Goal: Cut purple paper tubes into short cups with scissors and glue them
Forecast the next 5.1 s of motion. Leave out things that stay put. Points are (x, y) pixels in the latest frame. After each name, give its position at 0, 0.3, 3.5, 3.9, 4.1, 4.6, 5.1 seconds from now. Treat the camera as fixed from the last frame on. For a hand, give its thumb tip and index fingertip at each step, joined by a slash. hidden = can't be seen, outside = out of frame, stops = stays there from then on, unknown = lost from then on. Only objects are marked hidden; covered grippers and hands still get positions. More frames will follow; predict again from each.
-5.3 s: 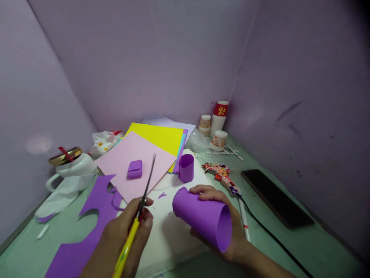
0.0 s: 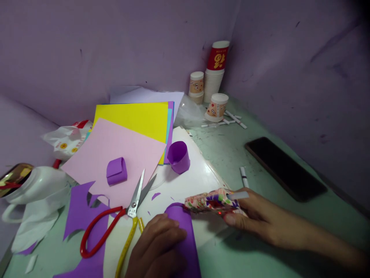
long purple paper tube: hidden hidden (168, 218) (157, 215) (150, 223) (150, 228) (151, 232)
colorful patterned glue gun: (215, 202) (206, 197) (219, 150) stops
right hand: (219, 218)/(199, 208) (209, 213)/(198, 211) (187, 241)/(176, 193) (146, 253)/(133, 222) (146, 250)/(140, 217) (150, 247)/(143, 219) (147, 250)/(142, 220)

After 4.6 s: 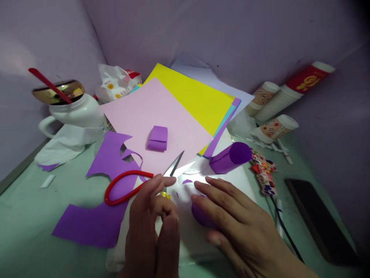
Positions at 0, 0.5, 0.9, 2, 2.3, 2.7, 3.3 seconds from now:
long purple paper tube: (202, 212) (205, 216) (207, 219) (212, 210) (212, 217) (208, 218) (213, 228)
left hand: (166, 209)/(163, 181) (166, 207)/(179, 214) (160, 206)/(151, 173) (202, 223)/(193, 183) (199, 217)/(196, 188) (194, 220)/(193, 189) (193, 217)/(202, 199)
right hand: (205, 232)/(190, 198) (204, 233)/(190, 198) (205, 232)/(190, 198) (263, 237)/(262, 195) (244, 229)/(241, 229) (241, 229)/(240, 232) (213, 258)/(230, 194)

